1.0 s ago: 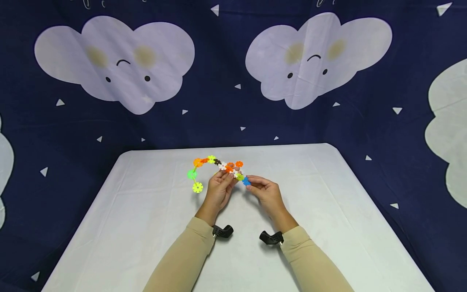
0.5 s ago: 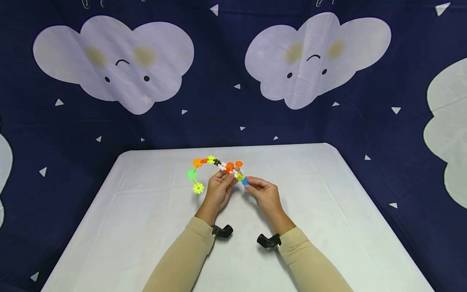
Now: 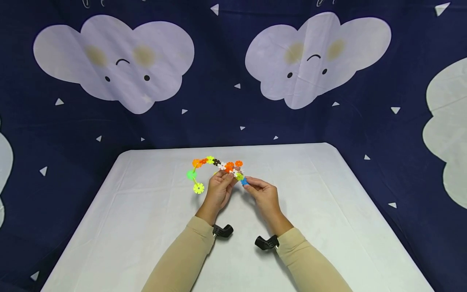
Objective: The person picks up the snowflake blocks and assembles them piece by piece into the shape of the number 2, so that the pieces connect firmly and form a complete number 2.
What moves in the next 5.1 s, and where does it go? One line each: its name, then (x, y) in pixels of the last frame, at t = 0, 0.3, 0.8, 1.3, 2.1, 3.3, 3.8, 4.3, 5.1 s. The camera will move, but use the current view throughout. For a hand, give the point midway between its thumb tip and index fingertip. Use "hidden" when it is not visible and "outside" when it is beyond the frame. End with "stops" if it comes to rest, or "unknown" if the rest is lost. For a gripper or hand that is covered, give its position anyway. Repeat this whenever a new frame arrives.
multicolored snowflake block chain: (222, 166) (221, 167) (222, 168) (224, 164) (228, 162) (231, 161) (237, 160) (241, 160) (245, 158)
left hand: (232, 173) (232, 173) (233, 172) (234, 169) (234, 169) (236, 171) (244, 178) (246, 181) (244, 177)

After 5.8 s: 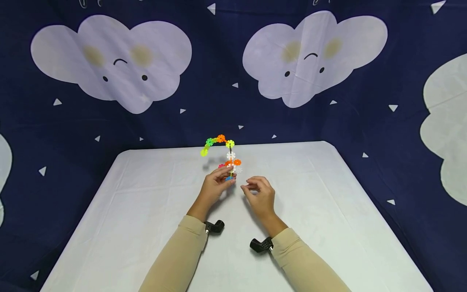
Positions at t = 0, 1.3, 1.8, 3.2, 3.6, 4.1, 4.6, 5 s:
multicolored snowflake block chain: (231, 156) (218, 151) (215, 151) (229, 160) (230, 161) (230, 161) (233, 163) (236, 165)
blue snowflake block: (229, 178) (218, 175) (217, 175) (229, 184) stops
orange snowflake block: hidden hidden (227, 178) (239, 177) (238, 181) (236, 183) (237, 185) (237, 188)
left hand: (234, 174) (222, 170) (220, 170) (231, 180) (231, 181) (231, 181) (233, 183) (234, 185)
right hand: (245, 185) (223, 176) (225, 178) (241, 177) (239, 181) (236, 185) stops

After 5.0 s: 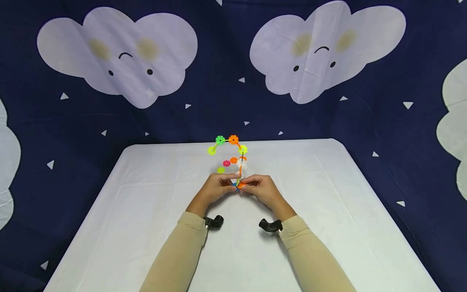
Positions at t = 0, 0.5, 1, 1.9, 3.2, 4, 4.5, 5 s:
multicolored snowflake block chain: (242, 162) (240, 161) (229, 155) (223, 153) (228, 155) (231, 159) (230, 158) (216, 150)
blue snowflake block: (235, 185) (234, 183) (227, 177) (222, 174) (224, 177) (224, 178) (224, 178) (218, 171)
orange snowflake block: (242, 186) (241, 184) (234, 177) (229, 174) (232, 176) (232, 180) (232, 180) (224, 170)
white snowflake block: (243, 166) (243, 166) (243, 166) hidden (240, 175) (236, 180) (236, 181) (230, 167)
left hand: (239, 182) (238, 181) (233, 175) (228, 171) (230, 174) (231, 177) (231, 176) (223, 167)
right hand: (242, 185) (241, 184) (240, 180) (243, 169) (241, 176) (239, 180) (238, 180) (237, 175)

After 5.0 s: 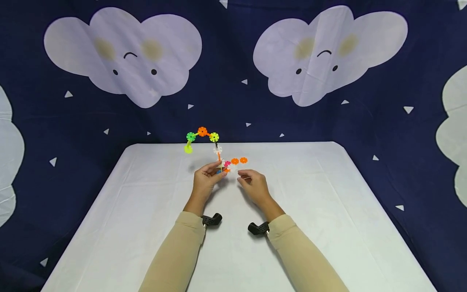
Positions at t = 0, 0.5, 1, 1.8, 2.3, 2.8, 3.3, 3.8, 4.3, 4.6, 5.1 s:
multicolored snowflake block chain: (218, 150) (214, 149) (217, 150) (223, 152) (226, 154) (229, 156) (231, 158) (232, 158) (215, 150) stops
orange snowflake block: (225, 170) (224, 168) (226, 170) (229, 173) (231, 175) (232, 176) (232, 179) (233, 179) (221, 168) stops
white snowflake block: (231, 168) (229, 165) (231, 166) (234, 171) (236, 174) (238, 175) (237, 179) (238, 179) (226, 165) stops
yellow snowflake block: hidden hidden (232, 176) (243, 168) (244, 171) (244, 174) (244, 178) (245, 177) (232, 162) stops
left hand: (224, 167) (221, 165) (223, 166) (228, 170) (229, 171) (231, 174) (232, 176) (233, 176) (221, 166) stops
right hand: (238, 176) (222, 174) (228, 178) (245, 169) (246, 170) (246, 172) (245, 177) (246, 175) (240, 174) (234, 171) (234, 171)

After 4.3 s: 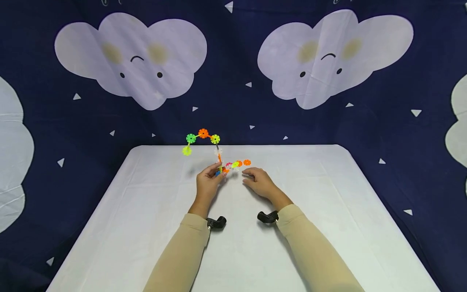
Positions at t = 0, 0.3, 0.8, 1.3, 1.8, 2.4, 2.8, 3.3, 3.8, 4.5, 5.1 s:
multicolored snowflake block chain: (219, 152) (220, 152) (221, 153) (220, 153) (224, 153) (226, 154) (228, 154) (230, 156) stops
orange snowflake block: (225, 170) (225, 171) (227, 171) (226, 172) (229, 173) (231, 174) (232, 176) (233, 178) (234, 180) (233, 179) (231, 177)
white snowflake block: (230, 167) (231, 168) (232, 168) (232, 169) (234, 170) (236, 173) stops
yellow snowflake block: (236, 165) (236, 165) (237, 166) (237, 166) (240, 167) (242, 169) (243, 172) (244, 174) stops
white snowflake block: (238, 171) (239, 172) (241, 174) (243, 176) (253, 172) (251, 171) (252, 170) (250, 172) (250, 175) stops
left hand: (224, 168) (224, 169) (225, 169) (225, 169) (229, 170) (230, 171) stops
right hand: (243, 176) (238, 174) (237, 173) (244, 175) (253, 173) (251, 171) (254, 171) (253, 172) stops

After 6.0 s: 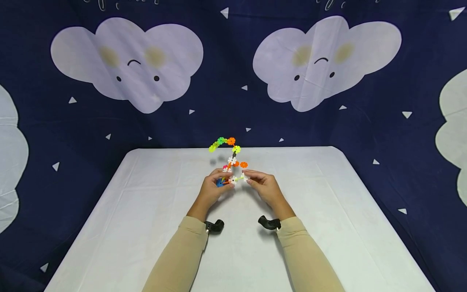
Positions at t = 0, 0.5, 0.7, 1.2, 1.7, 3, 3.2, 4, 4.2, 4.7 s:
orange snowflake block: (244, 165) (244, 165) (244, 165) (244, 165) (244, 165) (251, 170) (250, 172) (250, 176) (251, 179) (251, 181)
right hand: (246, 177) (245, 178) (246, 178) (247, 176) (247, 162) (252, 171) (253, 173) (252, 177) (252, 179) (252, 181)

